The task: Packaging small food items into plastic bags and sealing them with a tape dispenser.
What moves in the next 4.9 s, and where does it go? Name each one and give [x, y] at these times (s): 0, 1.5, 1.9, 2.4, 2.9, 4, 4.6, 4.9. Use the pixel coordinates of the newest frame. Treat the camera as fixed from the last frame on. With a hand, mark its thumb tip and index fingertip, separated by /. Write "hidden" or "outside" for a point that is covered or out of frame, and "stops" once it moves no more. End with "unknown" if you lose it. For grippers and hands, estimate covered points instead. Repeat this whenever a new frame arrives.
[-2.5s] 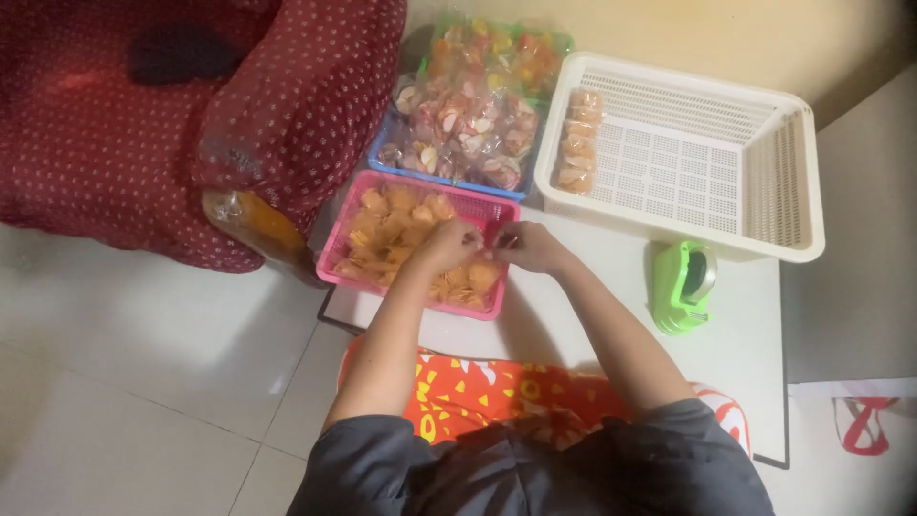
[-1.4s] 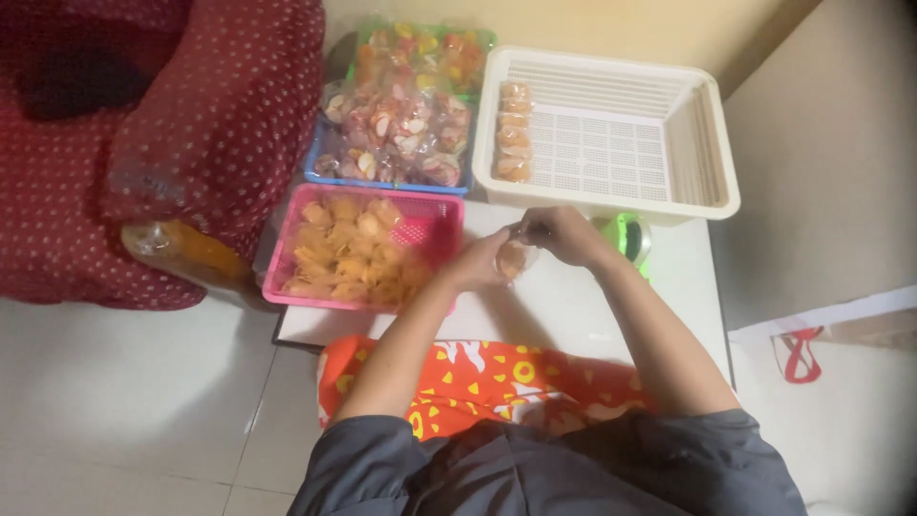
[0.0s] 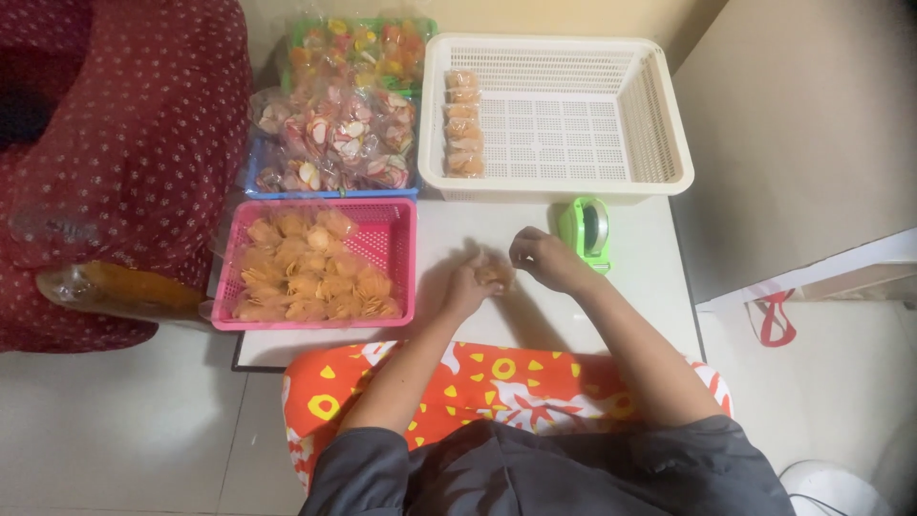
left hand: [504, 288]/[484, 252] [497, 288]/[477, 263] [493, 281]/[486, 269] [487, 276]/[482, 274] [484, 268]/[482, 270] [475, 260]/[474, 262] [472, 272]/[473, 278] [472, 278]/[472, 285]
right hand: [516, 266]/[517, 264] [502, 266]/[494, 266] [499, 264]/[494, 266] [514, 267]/[501, 256] [511, 275]/[510, 258] [512, 251]/[515, 254] [510, 264]/[509, 268] [509, 274]/[507, 276]

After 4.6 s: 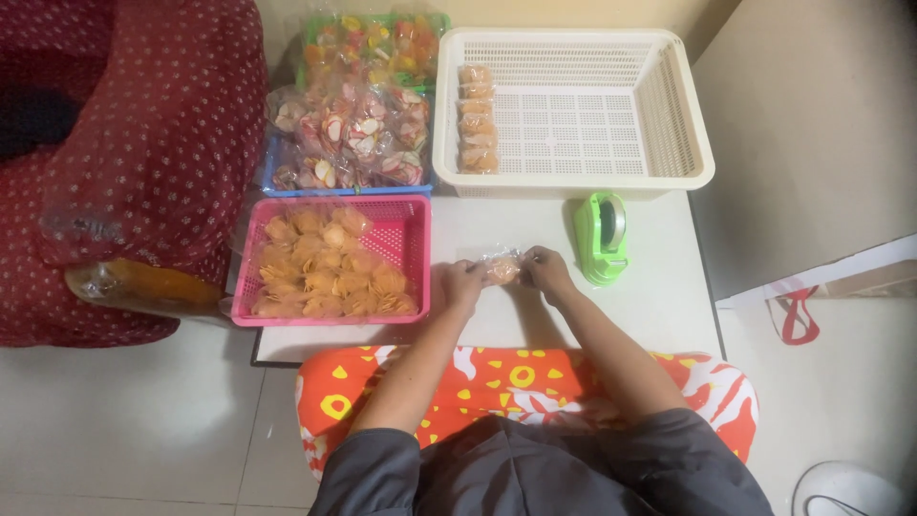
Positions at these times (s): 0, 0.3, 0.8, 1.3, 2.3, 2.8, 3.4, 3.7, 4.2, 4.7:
left hand: [483, 268]/[484, 274] [483, 274]/[483, 281] [482, 276]/[482, 278] [484, 273]/[478, 278] [488, 267]/[486, 274] [486, 262]/[487, 267] [492, 265]/[492, 261] [496, 267]/[495, 264] [512, 280]/[504, 264] [490, 262]/[487, 252]

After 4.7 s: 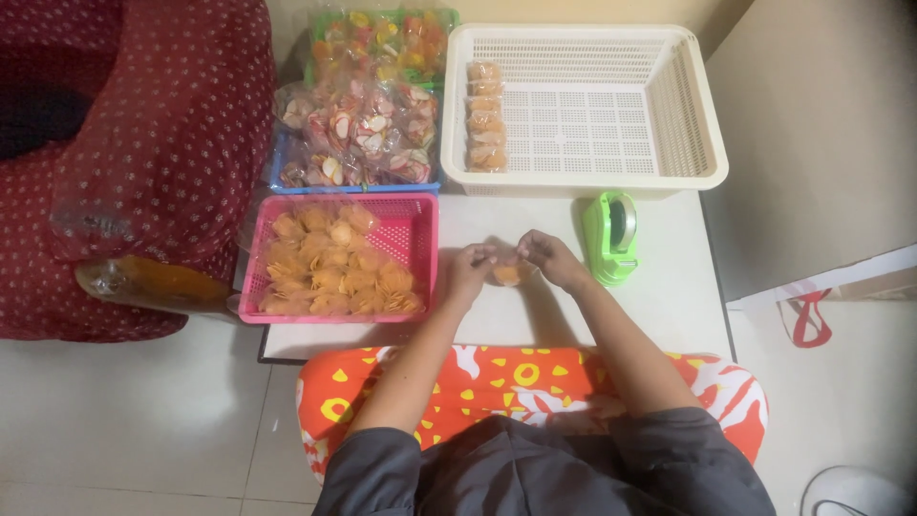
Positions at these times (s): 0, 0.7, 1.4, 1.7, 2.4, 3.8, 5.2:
left hand: [494, 259]/[491, 248] [496, 261]/[494, 257] [502, 264]/[504, 261] [500, 265]/[500, 262] [510, 271]/[505, 265] [510, 267]/[509, 237] [515, 267]/[510, 251]

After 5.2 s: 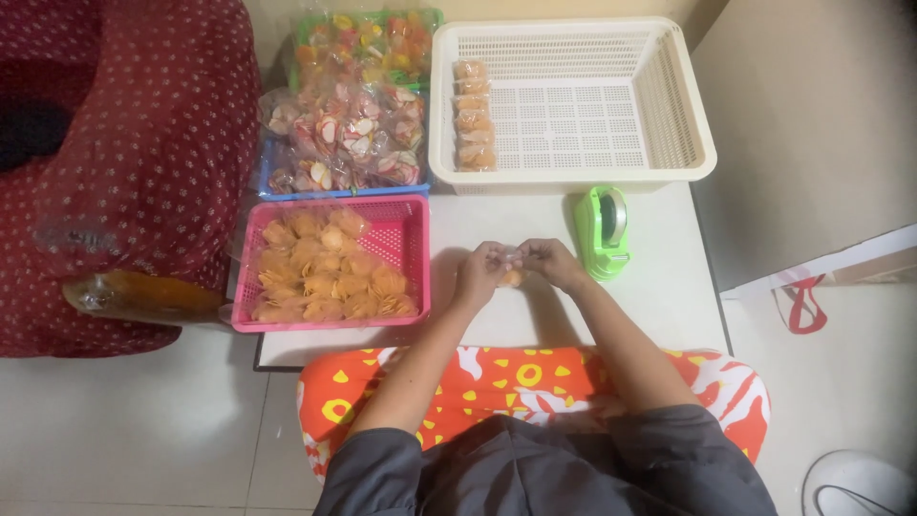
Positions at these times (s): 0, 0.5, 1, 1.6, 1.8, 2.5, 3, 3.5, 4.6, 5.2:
small clear bag of orange crackers: [512, 271] [510, 270] [508, 270] [507, 271] [508, 271] [510, 269] [510, 263] [503, 253] [513, 257] [524, 254]
right hand: [516, 266]/[514, 261] [515, 262]/[513, 256] [514, 260]/[516, 250] [514, 259]/[513, 251] [514, 260]/[514, 253] [519, 255]/[516, 251] [517, 253]/[516, 248] [516, 254]/[515, 251] [518, 267]/[513, 235] [521, 261]/[525, 240]

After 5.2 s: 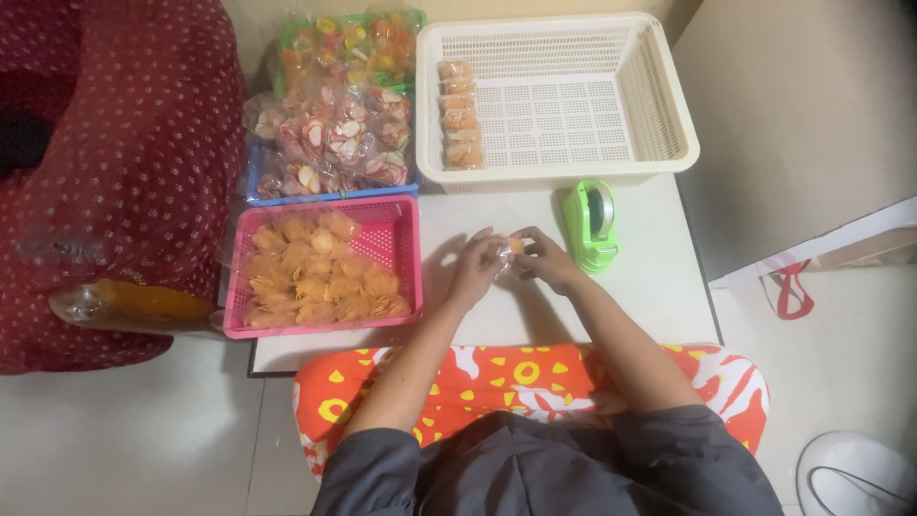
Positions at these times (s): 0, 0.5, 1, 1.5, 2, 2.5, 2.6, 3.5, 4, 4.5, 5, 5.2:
piece of clear tape: hidden hidden hidden hidden hidden [603, 248] [604, 248] [607, 254] [563, 267] [525, 268] hidden hidden
left hand: [505, 258]/[507, 245] [515, 270]/[520, 247] [516, 270]/[519, 251] [513, 272]/[518, 253] [510, 272]/[517, 251] [513, 271]/[519, 252] [513, 270]/[518, 252] [516, 272]/[521, 252] [515, 272]/[521, 253] [514, 276]/[523, 260] stops
right hand: [508, 258]/[512, 237] [520, 263]/[525, 247] [559, 251]/[564, 230] [602, 240]/[605, 236] [607, 232]/[606, 237] [609, 248]/[608, 250] [609, 251]/[607, 251] [614, 258]/[609, 258] [560, 272]/[558, 267] [529, 278]/[530, 231] [524, 270]/[533, 234] [523, 271]/[537, 236]

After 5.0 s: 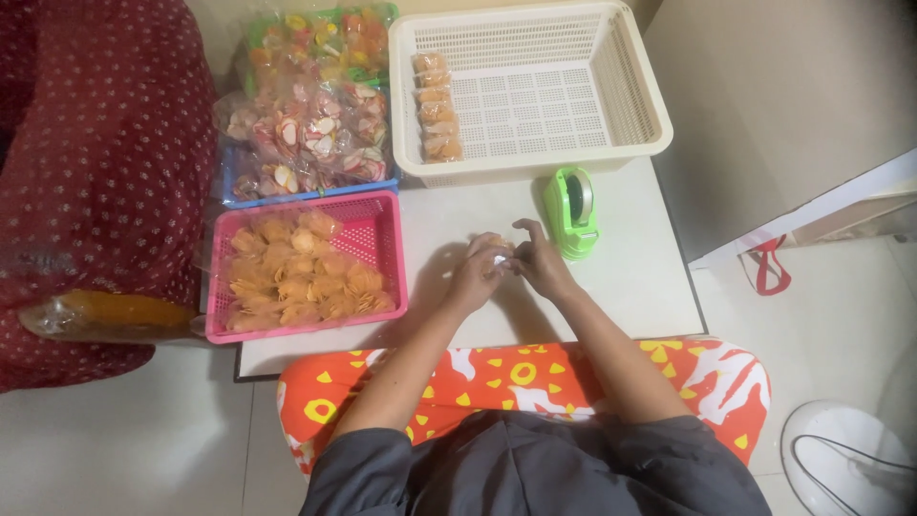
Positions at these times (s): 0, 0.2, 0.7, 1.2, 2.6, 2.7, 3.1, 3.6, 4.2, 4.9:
small clear bag of orange crackers: [500, 257] [501, 253] [499, 254] [504, 249] [482, 237] [488, 230] [488, 154] [478, 158] [467, 154] [462, 161]
left hand: [501, 273]/[510, 257] [499, 273]/[509, 256] [499, 273]/[507, 256] [502, 266]/[506, 249] [489, 243]/[468, 218] [487, 236]/[470, 211] [489, 170]/[484, 137] [465, 165]/[465, 153] [451, 151]/[455, 156] [443, 165]/[450, 156]
right hand: [507, 264]/[514, 227] [506, 265]/[519, 229] [504, 264]/[522, 229] [502, 257]/[520, 224] [494, 251]/[499, 225] [498, 242]/[502, 215] [504, 164]/[496, 140] [490, 163]/[479, 148] [479, 160]/[468, 154] [480, 155]/[471, 145]

